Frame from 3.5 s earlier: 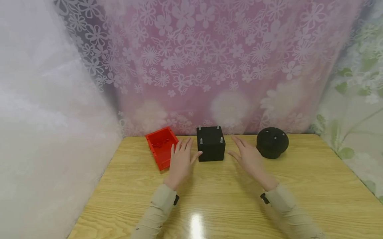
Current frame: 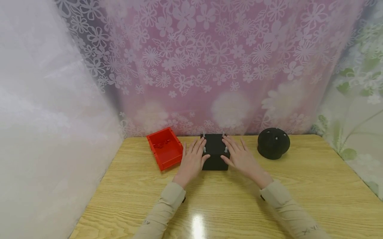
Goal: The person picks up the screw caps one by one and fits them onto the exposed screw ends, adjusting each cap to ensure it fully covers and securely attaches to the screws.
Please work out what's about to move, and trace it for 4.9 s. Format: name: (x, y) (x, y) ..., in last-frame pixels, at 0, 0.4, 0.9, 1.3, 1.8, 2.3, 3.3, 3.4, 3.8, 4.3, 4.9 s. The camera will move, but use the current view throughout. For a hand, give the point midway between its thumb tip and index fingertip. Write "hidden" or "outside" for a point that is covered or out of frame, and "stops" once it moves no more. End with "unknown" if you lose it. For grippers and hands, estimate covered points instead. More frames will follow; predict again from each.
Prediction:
black square block with four screws: (215, 152) (216, 153) (216, 155) (216, 156) (216, 158) (216, 160) stops
right hand: (226, 149) (226, 150) (227, 152) (227, 154) (227, 155) (228, 157) (227, 159) stops

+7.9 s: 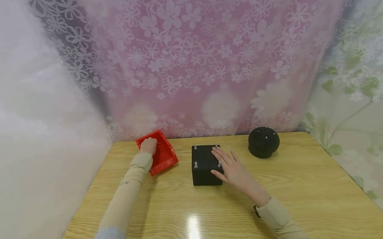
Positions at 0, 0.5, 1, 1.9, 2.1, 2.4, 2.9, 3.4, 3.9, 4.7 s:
small red screw cap: hidden hidden hidden (170, 147) (174, 149) (181, 148) (189, 144) (194, 143) stops
left hand: (159, 146) (161, 144) (164, 147) (175, 148) (179, 147) (186, 147) (194, 141) (198, 141) (200, 141) (200, 143)

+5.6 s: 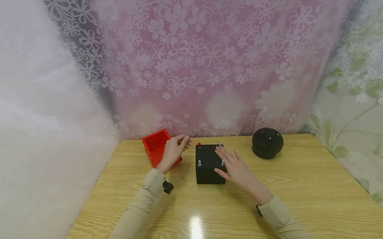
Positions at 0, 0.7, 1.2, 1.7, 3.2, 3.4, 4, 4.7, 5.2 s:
small red screw cap: hidden hidden hidden hidden hidden hidden hidden (176, 146) (186, 144)
left hand: (195, 139) (177, 133) (167, 136) (165, 143) (166, 146) (166, 147) (172, 146) (180, 145) (190, 143)

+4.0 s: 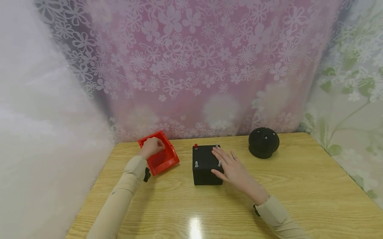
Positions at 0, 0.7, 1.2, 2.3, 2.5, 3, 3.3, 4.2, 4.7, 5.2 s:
small red screw cap: hidden (172, 148) (182, 146) (211, 137) (214, 137) (216, 141) (216, 143) stops
left hand: (169, 148) (177, 147) (187, 145) (215, 136) (218, 136) (221, 139) (221, 141) (221, 143) (216, 134) (197, 134)

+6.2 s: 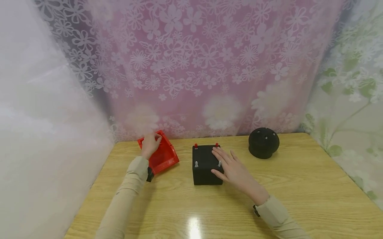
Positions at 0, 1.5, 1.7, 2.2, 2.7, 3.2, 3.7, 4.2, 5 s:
small red screw cap: hidden hidden hidden (169, 143) (176, 146) (187, 148) (192, 154) (194, 160) (195, 162)
left hand: (166, 138) (168, 143) (169, 143) (173, 143) (181, 145) (191, 147) (197, 151) (199, 158) (201, 159)

